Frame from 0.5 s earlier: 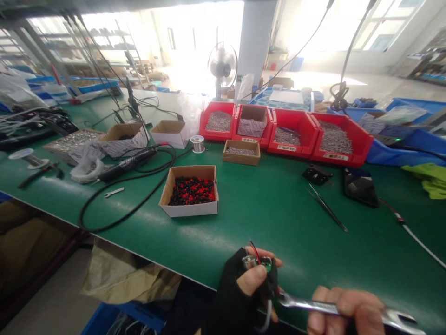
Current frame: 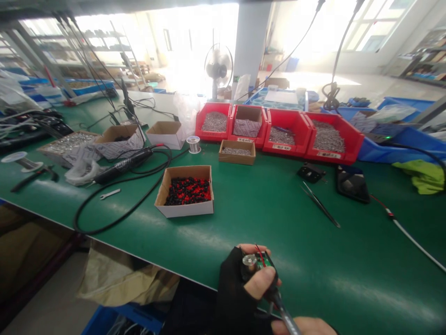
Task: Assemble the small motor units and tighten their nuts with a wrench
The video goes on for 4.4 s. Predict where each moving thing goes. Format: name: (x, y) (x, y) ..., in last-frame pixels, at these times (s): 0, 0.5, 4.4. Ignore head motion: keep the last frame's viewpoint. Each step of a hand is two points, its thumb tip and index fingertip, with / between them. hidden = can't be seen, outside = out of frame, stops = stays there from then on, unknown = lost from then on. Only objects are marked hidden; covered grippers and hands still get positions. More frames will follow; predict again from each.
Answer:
silver open-end wrench: hidden (292, 280) (321, 291)
left hand: (275, 261)/(265, 253) (269, 275)/(271, 262) (271, 260)/(266, 254)

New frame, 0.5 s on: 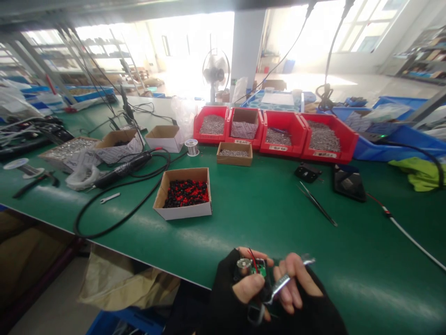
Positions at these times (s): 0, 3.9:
silver open-end wrench: (287, 278) (315, 288)
left hand: (264, 274)/(267, 262) (266, 259)/(263, 253)
right hand: (297, 258)/(295, 290) (305, 264)/(297, 283)

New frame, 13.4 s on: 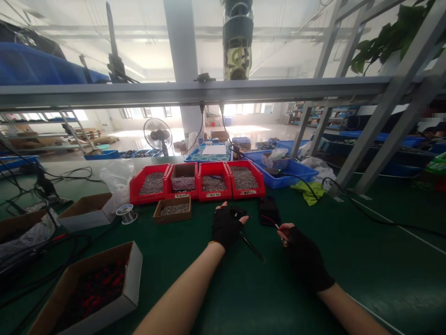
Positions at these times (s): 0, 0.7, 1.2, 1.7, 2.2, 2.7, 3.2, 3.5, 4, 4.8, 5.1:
silver open-end wrench: (286, 235) (246, 252) (239, 279) (238, 279) (234, 282) (234, 290) (241, 279) (235, 274) (237, 273) (239, 274) (235, 286)
black motor unit with red wires: (237, 215) (204, 245) (195, 248) (198, 248) (199, 247) (204, 250) (206, 252) (211, 257) (213, 267) (211, 272) (212, 273)
left hand: (245, 218)/(229, 204) (204, 239)/(201, 239) (186, 243)/(205, 249) (186, 250)/(203, 246) (189, 244)/(204, 245) (197, 254)/(206, 242) (198, 258)/(211, 246) (207, 266)/(214, 244) (208, 258)/(211, 243) (214, 276)/(215, 251) (216, 275)/(216, 252)
right hand: (282, 234)/(280, 232) (242, 244)/(238, 240) (229, 259)/(226, 259) (231, 254)/(228, 255) (230, 258)/(226, 258) (230, 261)/(225, 268) (233, 261)/(229, 270) (231, 258)/(225, 263) (228, 268)/(223, 264) (221, 259)/(225, 284) (229, 268)/(222, 273)

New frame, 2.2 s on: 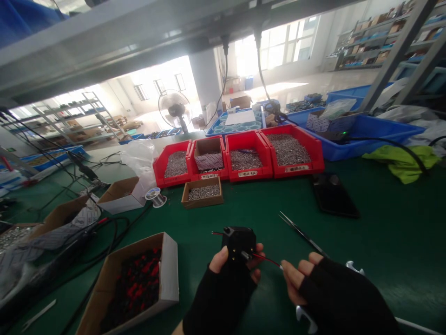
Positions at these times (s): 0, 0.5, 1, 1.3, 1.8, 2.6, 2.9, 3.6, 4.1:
silver open-end wrench: (309, 315) (309, 323) (316, 305) (301, 291) (300, 284) (312, 297) (306, 314) (306, 312) (315, 302)
black motor unit with red wires: (240, 244) (246, 248) (249, 251) (258, 259) (260, 268) (261, 280) (262, 281) (266, 276) (268, 286)
left hand: (228, 245)/(245, 241) (241, 260)/(250, 241) (245, 269)/(256, 244) (265, 292)/(264, 246) (259, 268)/(254, 238) (277, 306)/(265, 255) (282, 307)/(268, 257) (270, 283)/(268, 250) (276, 300)/(268, 257)
right hand: (295, 272)/(284, 267) (291, 273)/(283, 280) (296, 272)/(292, 286) (290, 265)/(282, 271) (283, 274)/(275, 268) (278, 270)/(287, 302) (290, 282)/(280, 285) (289, 280)/(277, 278) (272, 282)/(291, 318)

